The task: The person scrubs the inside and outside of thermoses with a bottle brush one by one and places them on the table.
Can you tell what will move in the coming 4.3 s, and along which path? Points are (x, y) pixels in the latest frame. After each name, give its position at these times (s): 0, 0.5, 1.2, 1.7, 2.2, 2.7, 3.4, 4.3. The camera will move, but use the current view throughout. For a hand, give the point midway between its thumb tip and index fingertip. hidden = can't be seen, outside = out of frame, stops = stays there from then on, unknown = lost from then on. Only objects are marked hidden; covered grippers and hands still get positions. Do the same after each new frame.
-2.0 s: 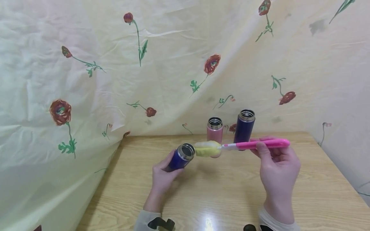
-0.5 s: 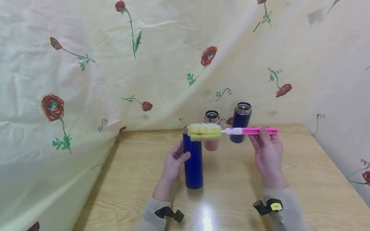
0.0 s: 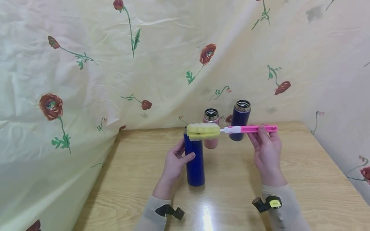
pink-handled yellow sponge bottle brush: (232, 130) (234, 128) (232, 131) (229, 139) (228, 145) (226, 159) (232, 131) (236, 129)
left hand: (197, 144) (195, 144) (194, 143) (192, 143) (189, 141) (188, 139) (195, 143) (197, 144)
right hand: (267, 125) (269, 125) (265, 126) (259, 128) (257, 131) (250, 136) (266, 128) (271, 127)

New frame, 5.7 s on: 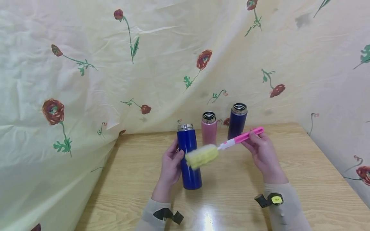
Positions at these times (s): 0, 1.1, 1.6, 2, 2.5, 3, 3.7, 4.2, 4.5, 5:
tall blue thermos: (189, 157) (196, 160) (192, 160) (190, 157) (190, 158) (194, 161) stops
pink-handled yellow sponge bottle brush: (226, 145) (232, 133) (228, 146) (226, 161) (227, 147) (231, 131) (231, 132) (234, 130) (230, 132) (230, 133)
left hand: (188, 142) (196, 147) (192, 145) (189, 143) (189, 142) (194, 146) (197, 147) (196, 146) (193, 145) (193, 145)
right hand: (255, 133) (266, 129) (257, 133) (248, 139) (255, 134) (263, 129) (265, 128) (267, 129) (263, 129) (262, 129)

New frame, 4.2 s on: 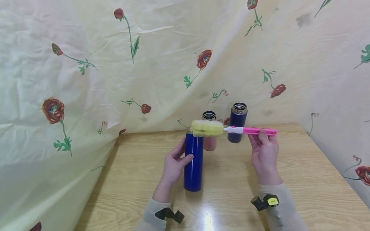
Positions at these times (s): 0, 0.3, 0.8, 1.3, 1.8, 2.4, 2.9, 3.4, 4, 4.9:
tall blue thermos: (194, 160) (192, 158) (193, 159) (189, 155) (186, 152) (192, 157) (194, 159) (193, 159) (188, 155) (188, 154)
pink-handled yellow sponge bottle brush: (234, 130) (230, 132) (230, 133) (225, 143) (222, 158) (228, 135) (231, 130) (230, 131) (223, 143) (224, 147)
left hand: (196, 146) (193, 144) (193, 144) (187, 142) (184, 140) (190, 142) (192, 143) (196, 146) (188, 142) (187, 141)
right hand: (267, 129) (263, 129) (262, 129) (254, 133) (245, 138) (259, 130) (262, 131) (263, 129) (253, 132) (251, 133)

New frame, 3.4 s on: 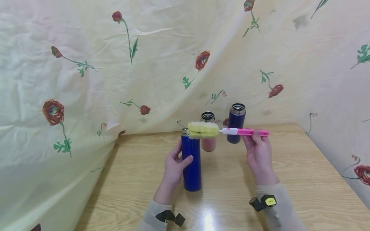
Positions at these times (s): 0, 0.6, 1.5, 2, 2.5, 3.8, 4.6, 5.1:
pink-handled yellow sponge bottle brush: (228, 131) (222, 143) (222, 147) (226, 135) (227, 136) (222, 159) (228, 134) (227, 134)
left hand: (194, 146) (187, 142) (185, 142) (191, 146) (192, 147) (186, 143) (190, 144) (192, 146)
right hand: (261, 130) (251, 133) (249, 134) (258, 131) (259, 130) (244, 138) (260, 129) (260, 131)

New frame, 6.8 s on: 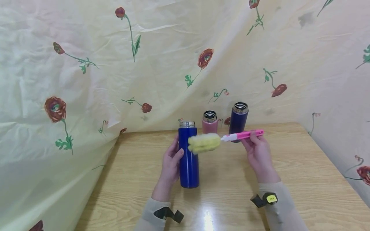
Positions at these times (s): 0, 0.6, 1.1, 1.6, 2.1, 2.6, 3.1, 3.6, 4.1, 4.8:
tall blue thermos: (188, 155) (191, 154) (192, 154) (194, 156) (190, 152) (185, 148) (182, 143) (182, 139) (181, 140) (170, 142)
pink-handled yellow sponge bottle brush: (227, 138) (230, 135) (228, 135) (231, 131) (225, 141) (225, 152) (223, 161) (219, 162) (215, 163) (222, 160)
left hand: (188, 141) (192, 143) (193, 144) (193, 145) (189, 141) (185, 135) (180, 131) (179, 127) (179, 128) (168, 133)
right hand: (256, 131) (261, 130) (259, 130) (262, 131) (255, 134) (253, 140) (249, 146) (246, 149) (243, 151) (252, 151)

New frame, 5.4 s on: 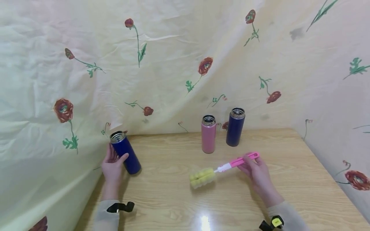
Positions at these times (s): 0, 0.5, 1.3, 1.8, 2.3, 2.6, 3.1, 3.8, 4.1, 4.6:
tall blue thermos: (125, 153) (119, 155) stops
pink-handled yellow sponge bottle brush: (225, 167) (226, 167) (227, 163) (236, 150) (246, 117) (244, 98) (230, 94) (212, 100) (212, 104) (210, 109)
left hand: (125, 148) (118, 152) (114, 153) (112, 147) (168, 122) (198, 123) (212, 126) stops
right hand: (251, 155) (252, 155) (254, 151) (265, 139) (280, 103) (277, 81) (249, 73) (219, 80) (218, 86) (216, 93)

